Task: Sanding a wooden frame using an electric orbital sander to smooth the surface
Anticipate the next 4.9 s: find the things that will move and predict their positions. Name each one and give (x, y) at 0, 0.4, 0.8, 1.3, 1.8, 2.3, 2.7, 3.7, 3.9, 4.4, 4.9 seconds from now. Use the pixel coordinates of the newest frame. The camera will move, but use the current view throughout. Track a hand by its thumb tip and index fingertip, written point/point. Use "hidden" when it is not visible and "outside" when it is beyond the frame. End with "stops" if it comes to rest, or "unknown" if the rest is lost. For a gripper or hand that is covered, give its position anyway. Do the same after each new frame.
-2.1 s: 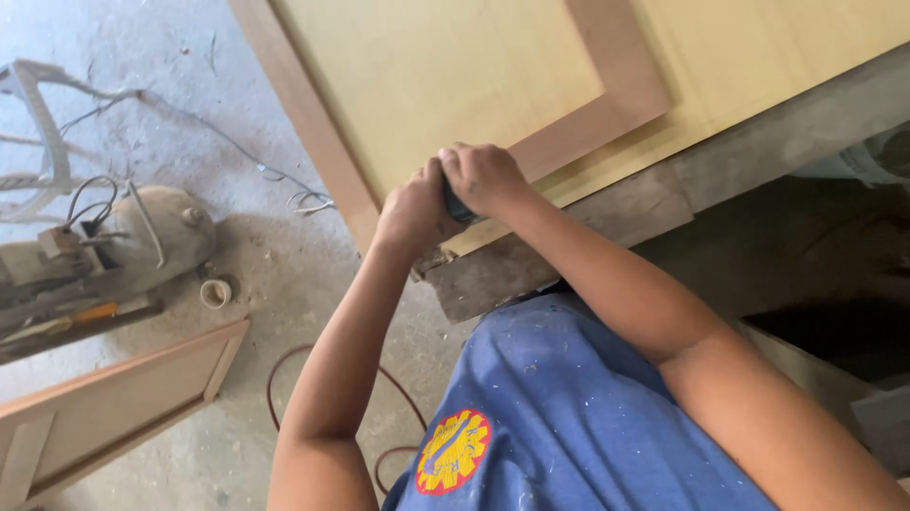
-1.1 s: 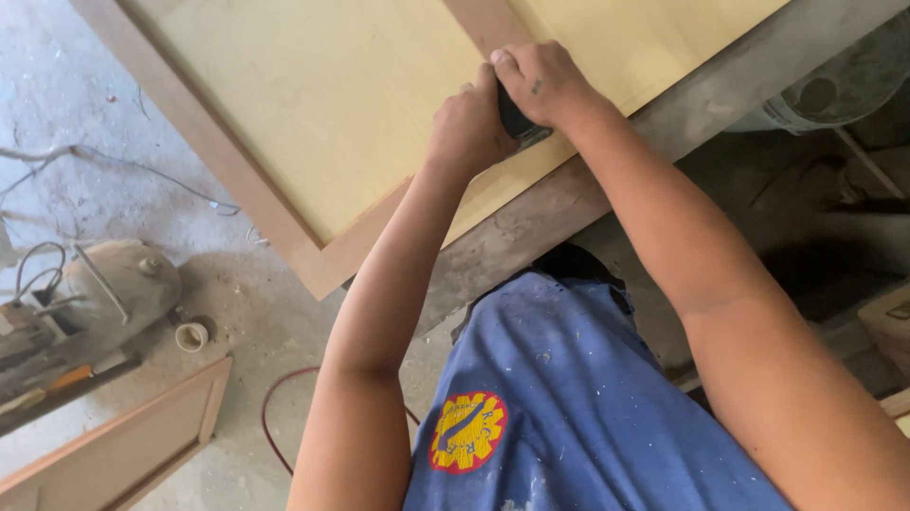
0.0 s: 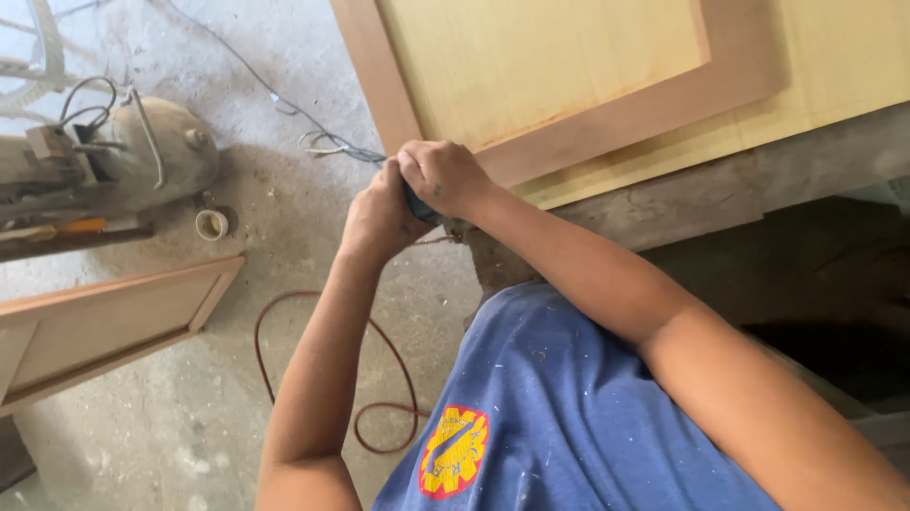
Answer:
teal electric orbital sander: (418, 200) (589, 128) (802, 49) (652, 102) (806, 41) (674, 88) (468, 187) (516, 65) (628, 11) outside (529, 84)
left hand: (440, 222)/(403, 176) (584, 164)/(574, 87) (796, 69)/outside (674, 133)/(659, 65) (788, 85)/outside (669, 126)/(658, 43) (502, 190)/(450, 141) (530, 90)/(492, 46) (640, 40)/outside outside (580, 75)/(530, 35)
right hand: (400, 154)/(413, 168) (591, 68)/(586, 82) outside/(805, 4) (668, 44)/(655, 70) outside (675, 24)/(664, 47) (445, 127)/(438, 131) outside outside outside (519, 7)/(514, 36)

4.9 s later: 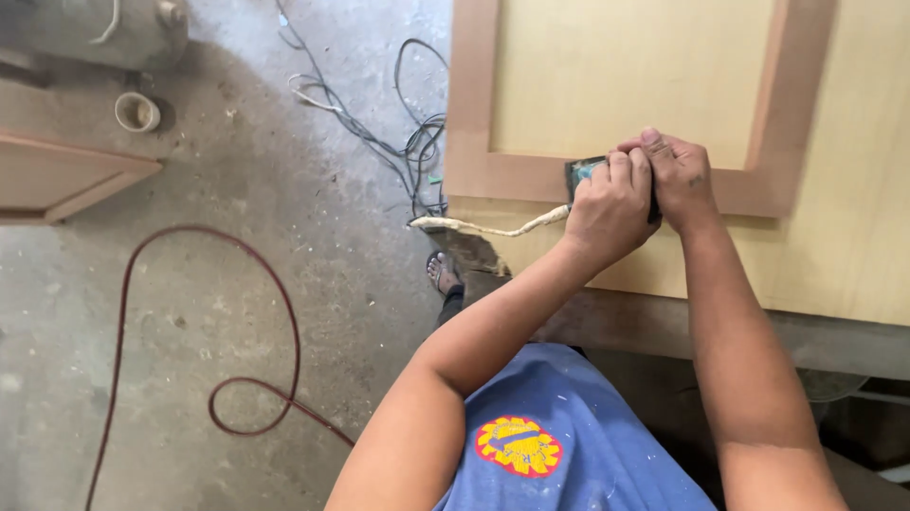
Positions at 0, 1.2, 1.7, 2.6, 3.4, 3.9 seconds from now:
teal electric orbital sander: (609, 185) (428, 160) (497, 164) (615, 168) (447, 177) (616, 172)
left hand: (649, 198)/(633, 148) (464, 165)/(453, 125) (534, 163)/(531, 135) (642, 178)/(649, 137) (474, 190)/(445, 132) (617, 196)/(626, 127)
right hand: (640, 123)/(617, 139) (453, 111)/(435, 120) (534, 122)/(515, 128) (668, 129)/(641, 131) (455, 118)/(435, 131) (647, 120)/(630, 147)

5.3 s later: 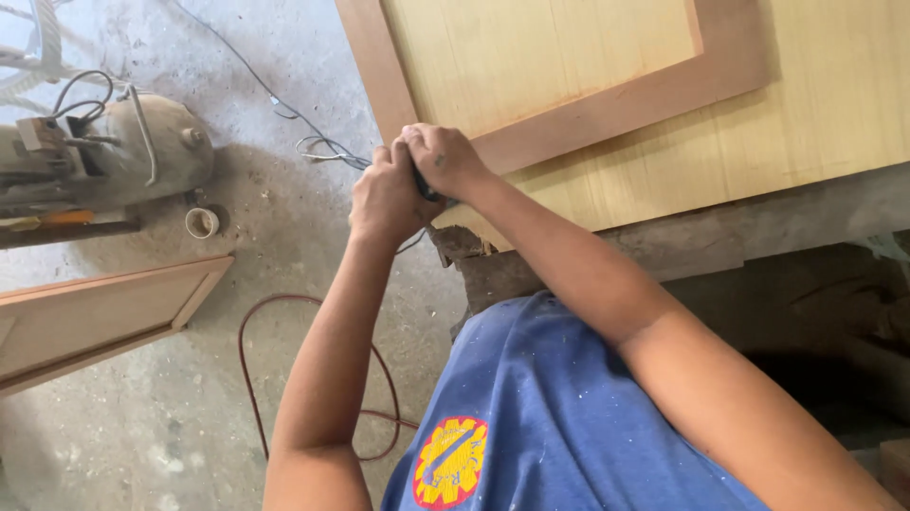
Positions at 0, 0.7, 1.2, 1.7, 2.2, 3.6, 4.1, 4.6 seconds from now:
teal electric orbital sander: (424, 182) (742, 62) (750, 44) (770, 41) (707, 74) (760, 15) hidden hidden
left hand: (448, 200)/(407, 149) (756, 89)/outside (790, 69)/outside (813, 61)/outside (742, 89)/(704, 23) (676, 116)/(642, 60) (728, 83)/(692, 39) (730, 82)/(686, 40)
right hand: (403, 126)/(402, 137) outside/(749, 30) outside/(727, 10) outside (719, 8)/(695, 42) (744, 22)/outside unknown

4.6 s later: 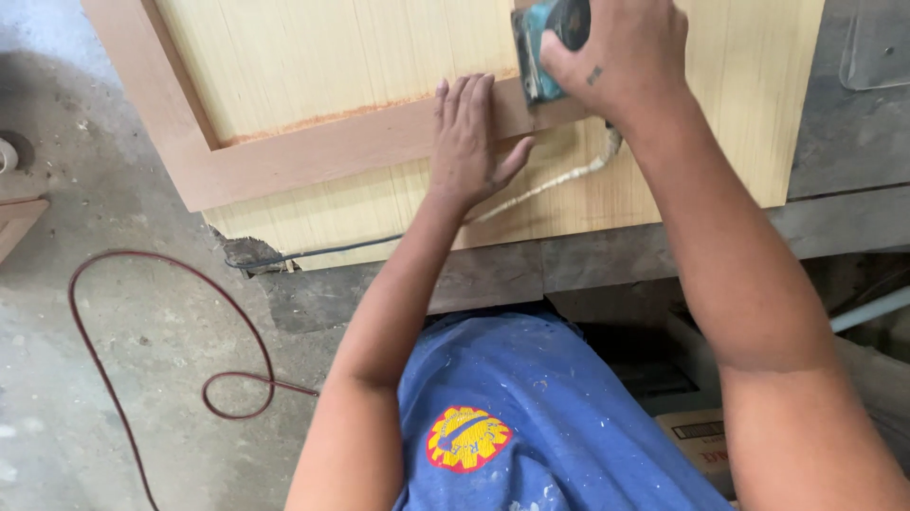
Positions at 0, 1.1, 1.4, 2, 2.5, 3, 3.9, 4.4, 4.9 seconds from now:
teal electric orbital sander: hidden hidden (535, 34) (535, 34) (540, 54) (545, 42) (539, 20) (543, 39) (547, 57)
left hand: (523, 131)/(482, 74) (205, 116)/(119, 101) (208, 117)/(120, 98) (213, 116)/(121, 99) (211, 116)/(122, 97) (214, 114)/(124, 92) (213, 111)/(122, 87) (218, 111)/(122, 86) (209, 111)/(119, 88)

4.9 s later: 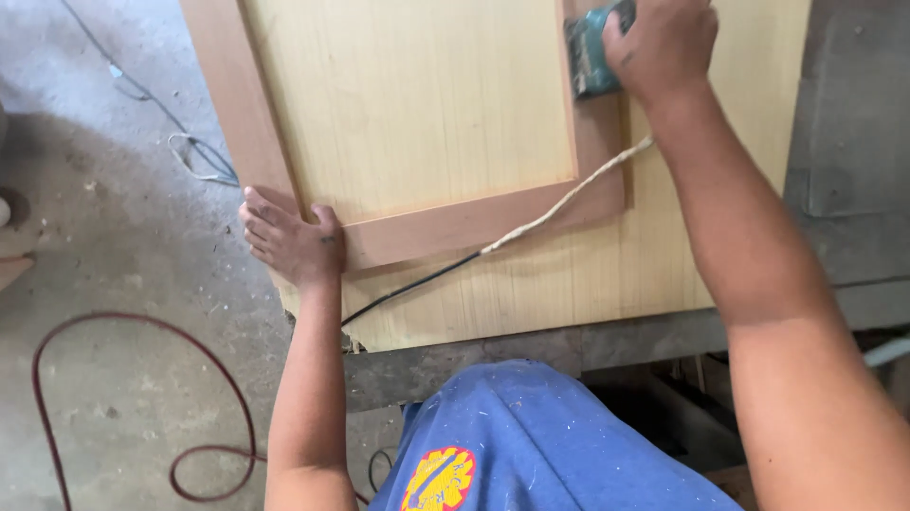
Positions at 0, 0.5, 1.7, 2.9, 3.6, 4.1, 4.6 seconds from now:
teal electric orbital sander: (619, 196) (621, 208) hidden outside (589, 121) (600, 69) (611, 17)
left hand: (311, 211)/(245, 194) (316, 203)/(247, 188) (308, 207)/(237, 186) (314, 210)/(239, 181) stops

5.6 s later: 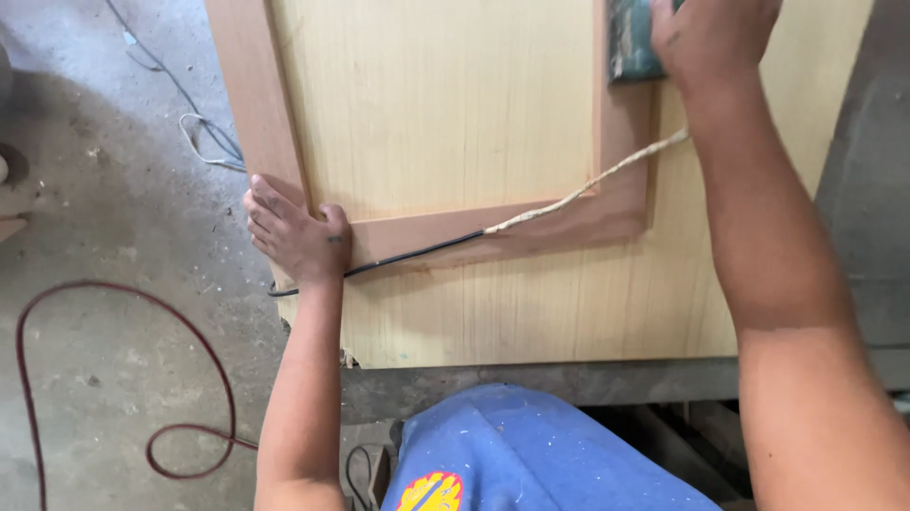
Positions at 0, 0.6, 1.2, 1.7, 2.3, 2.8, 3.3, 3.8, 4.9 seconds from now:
teal electric orbital sander: hidden (651, 193) (643, 188) (644, 178) (538, 224) (391, 252) (548, 239) (333, 262) (400, 228)
left hand: (323, 215)/(252, 185) (326, 210)/(253, 179) (328, 210)/(254, 179) (326, 209)/(254, 180) (328, 202)/(252, 181) (271, 233)/(240, 195) (168, 384)/(147, 376) (123, 162)/(135, 124) (363, 238)/(436, 222)

